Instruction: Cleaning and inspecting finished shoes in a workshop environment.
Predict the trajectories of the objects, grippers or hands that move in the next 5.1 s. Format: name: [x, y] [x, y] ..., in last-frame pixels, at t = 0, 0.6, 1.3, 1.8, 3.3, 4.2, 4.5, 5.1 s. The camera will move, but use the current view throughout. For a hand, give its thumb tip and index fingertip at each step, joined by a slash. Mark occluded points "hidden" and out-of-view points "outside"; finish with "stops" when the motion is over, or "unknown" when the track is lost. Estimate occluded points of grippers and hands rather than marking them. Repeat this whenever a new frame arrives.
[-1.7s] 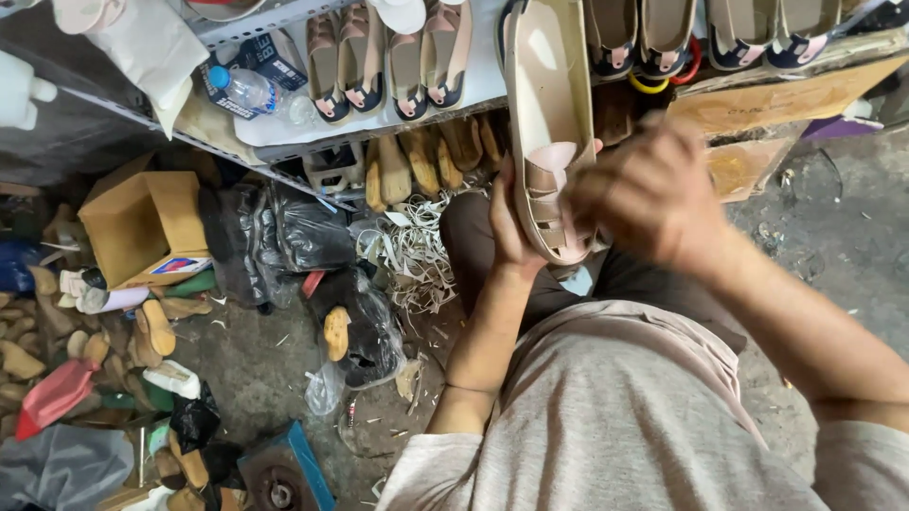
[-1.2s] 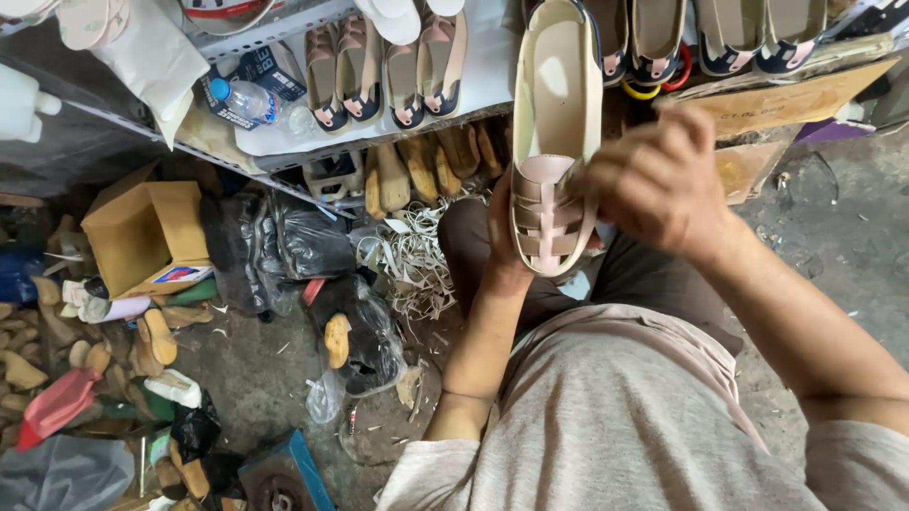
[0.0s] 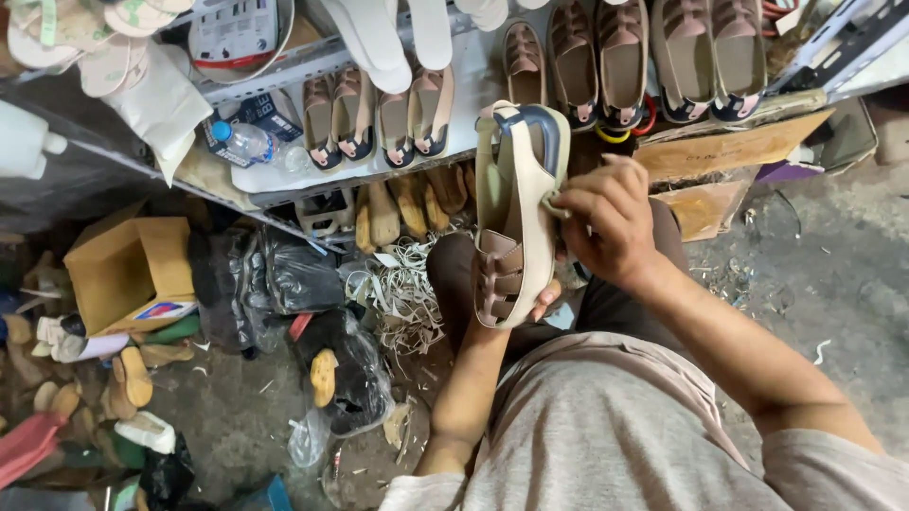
beige and pink strappy shoe with navy heel: [517, 213] [528, 226] [530, 241] [535, 256] [551, 210] [576, 250] [563, 180] [530, 157]
folded tan rubber cleaning pad: [557, 203] [579, 205] [621, 217] [593, 246] [650, 214] [570, 131] [650, 146] [635, 161]
left hand: [514, 228]/[574, 251] [522, 233]/[579, 260] [514, 237]/[568, 270] [523, 248]/[572, 286] [458, 203]/[527, 210] [546, 238]/[598, 230] [537, 207]/[530, 171] [535, 180]/[483, 146]
right hand: [563, 211]/[554, 203] [587, 210]/[579, 196] [618, 192]/[616, 175] [589, 231]/[580, 219] [645, 175]/[643, 173] [578, 131]/[570, 130] [651, 122]/[648, 114] [641, 119]/[636, 110]

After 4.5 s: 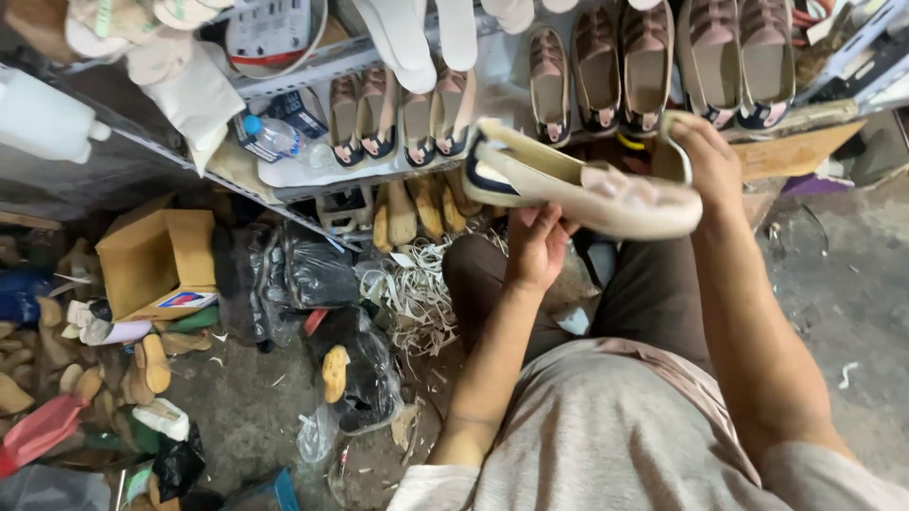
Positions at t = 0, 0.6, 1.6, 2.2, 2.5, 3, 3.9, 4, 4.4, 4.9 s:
beige and pink strappy shoe with navy heel: [582, 185] [550, 159] [577, 234] [580, 250] [585, 245] [552, 210] [546, 194] stops
folded tan rubber cleaning pad: [672, 153] [657, 167] [562, 163] [579, 168] [587, 171] [592, 170] [556, 218] [560, 216] [543, 215] [559, 208]
left hand: [555, 209]/[550, 174] [555, 181]/[505, 147] [568, 233]/[537, 179] [572, 249]/[545, 191] [576, 264]/[549, 193] [588, 238]/[524, 180] [568, 205]/[518, 181] [567, 212]/[517, 185] [562, 217]/[527, 189] [564, 223]/[519, 196]
right hand: [674, 130]/[671, 122] [664, 125]/[659, 116] [567, 173]/[561, 156] [592, 218]/[590, 213] [590, 174]/[582, 165] [599, 170]/[595, 155] [577, 224]/[563, 217] [579, 216]/[570, 209] [560, 221]/[552, 212] [581, 209]/[565, 206]

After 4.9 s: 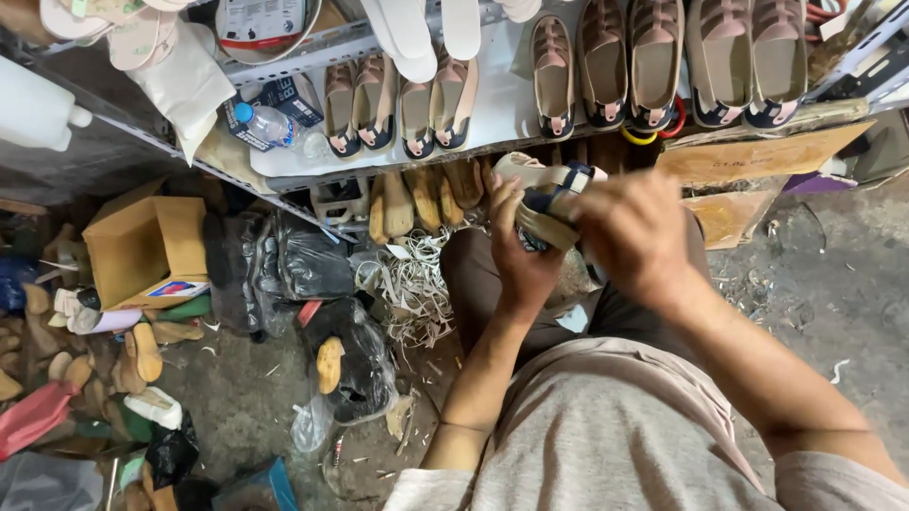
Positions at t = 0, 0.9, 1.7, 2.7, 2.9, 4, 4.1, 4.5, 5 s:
beige and pink strappy shoe with navy heel: [547, 196] [528, 193] [534, 196] [530, 188] [534, 187] [520, 188] [523, 191] [523, 195] [532, 200]
folded tan rubber cleaning pad: [565, 209] [576, 205] [617, 221] [584, 190] [612, 208] [629, 187] [603, 183] [601, 202] [586, 226]
left hand: [569, 222]/[524, 194] [557, 216]/[519, 198] [560, 220]/[523, 203] [560, 212]/[529, 196] [565, 219]/[517, 196] [563, 228]/[503, 203] [570, 231]/[513, 207] [558, 224]/[505, 200] [567, 243]/[520, 211]
right hand: [589, 209]/[572, 206] [585, 206]/[575, 194] [614, 195]/[657, 174] [594, 222]/[578, 206] [623, 232]/[609, 216] [638, 194]/[633, 182] [610, 194]/[609, 185] [612, 221]/[603, 208] [628, 265]/[583, 230]

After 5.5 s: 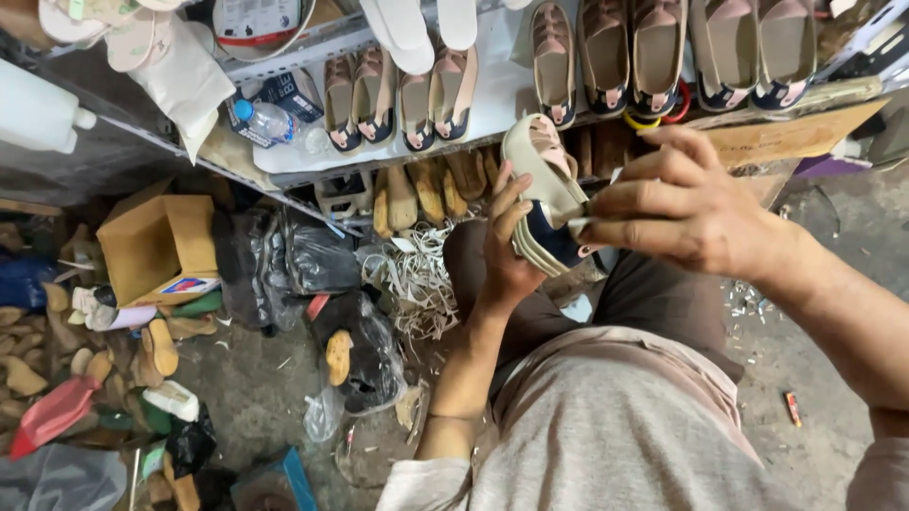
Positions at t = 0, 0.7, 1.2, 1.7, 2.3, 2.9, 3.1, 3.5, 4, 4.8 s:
beige and pink strappy shoe with navy heel: [545, 192] [545, 197] [541, 196] [539, 193] [543, 192] [533, 191] [529, 184] [551, 188] [577, 261] [588, 288]
folded tan rubber cleaning pad: [581, 227] [582, 214] [573, 200] [544, 216] [604, 130] [552, 177] [538, 204] [569, 152] [566, 172] [574, 212]
left hand: [577, 243]/[527, 204] [581, 233]/[517, 205] [576, 218]/[504, 182] [574, 219]/[504, 184] [565, 223]/[505, 186] [570, 215]/[513, 184] [572, 219]/[511, 193] [569, 222]/[518, 179] [557, 224]/[520, 188] [560, 249]/[560, 228]
right hand: [610, 238]/[578, 232] [617, 218]/[590, 209] [568, 228]/[571, 211] [548, 227]/[549, 218] [617, 138]/[610, 149] [563, 186]/[563, 184] [547, 215]/[542, 211] [592, 146]/[585, 142] [580, 187]/[573, 176] [591, 220]/[590, 214]

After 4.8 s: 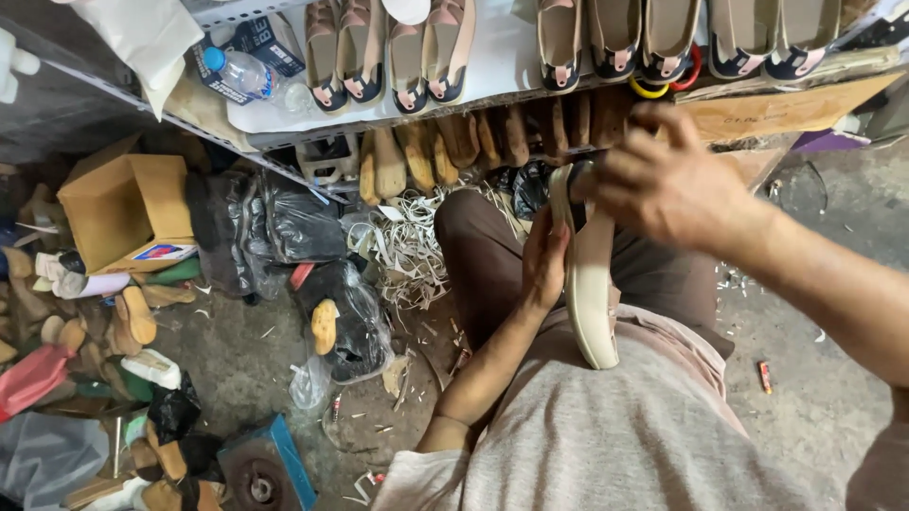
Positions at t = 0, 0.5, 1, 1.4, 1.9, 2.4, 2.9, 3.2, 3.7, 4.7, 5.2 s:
beige and pink strappy shoe with navy heel: [588, 264] [574, 233] [535, 183] [513, 160] [524, 131] [555, 138] [480, 105] [513, 117] [507, 145] [513, 169] [524, 171]
folded tan rubber cleaning pad: [582, 185] [571, 212] [557, 235] [551, 256] [558, 216] [560, 141] [619, 169] [642, 131] [593, 144] [654, 136] [646, 129]
left hand: [561, 223]/[561, 200] [539, 201]/[546, 175] [495, 156]/[505, 135] [468, 136]/[488, 120] [501, 109]/[512, 100] [524, 124]/[529, 111] [433, 98]/[445, 101] [483, 133]/[476, 108] [505, 165]/[502, 133] [518, 202]/[490, 144] [525, 209]/[471, 142]
right hand: [601, 193]/[599, 187] [597, 239]/[564, 228] [588, 257]/[552, 243] [575, 264]/[552, 255] [571, 228]/[555, 221] [576, 156]/[569, 141] [632, 159]/[629, 138] [651, 113]/[649, 93] [593, 162]/[591, 144] [674, 117]/[680, 89] [634, 137]/[654, 109]

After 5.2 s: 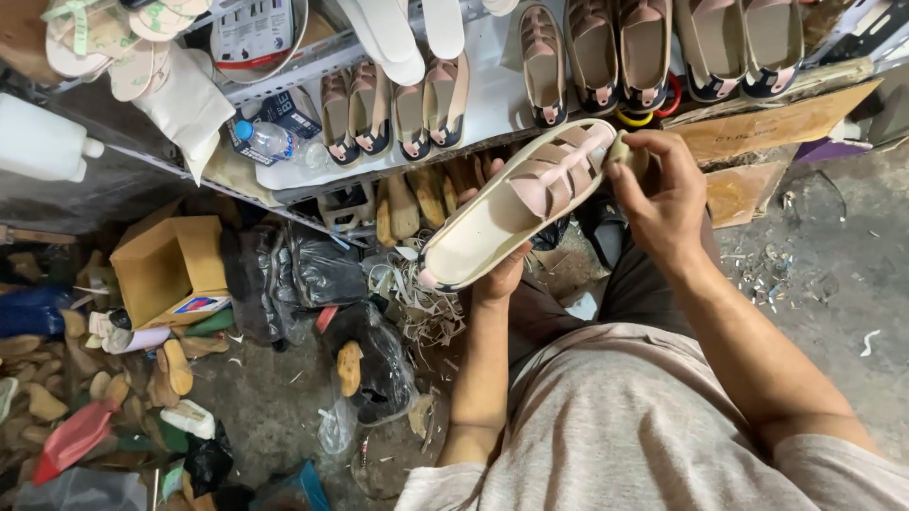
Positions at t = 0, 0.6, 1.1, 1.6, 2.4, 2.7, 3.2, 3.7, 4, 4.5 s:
beige and pink strappy shoe with navy heel: [518, 206] [526, 215] [535, 226] [531, 212] [491, 189] [501, 174] [560, 206] [552, 222] [557, 225] [532, 223]
folded tan rubber cleaning pad: [625, 159] [596, 191] [583, 195] [637, 174] [601, 157] [616, 157] [620, 129] [590, 136] [594, 136] [651, 224]
left hand: [523, 239]/[469, 184] [527, 240]/[473, 180] [539, 242]/[488, 177] [550, 243]/[498, 179] [391, 203]/[450, 180] [395, 181]/[463, 158] [499, 248]/[556, 243] [509, 266]/[561, 259] [514, 263]/[564, 254] [432, 201]/[483, 203]
right hand: [615, 167]/[629, 141] [599, 205]/[592, 189] [593, 193]/[582, 186] [635, 149]/[635, 134] [565, 143]/[568, 128] [602, 132]/[605, 135] [599, 103]/[604, 107] [569, 109]/[570, 112] [571, 109]/[572, 112] [641, 203]/[640, 205]

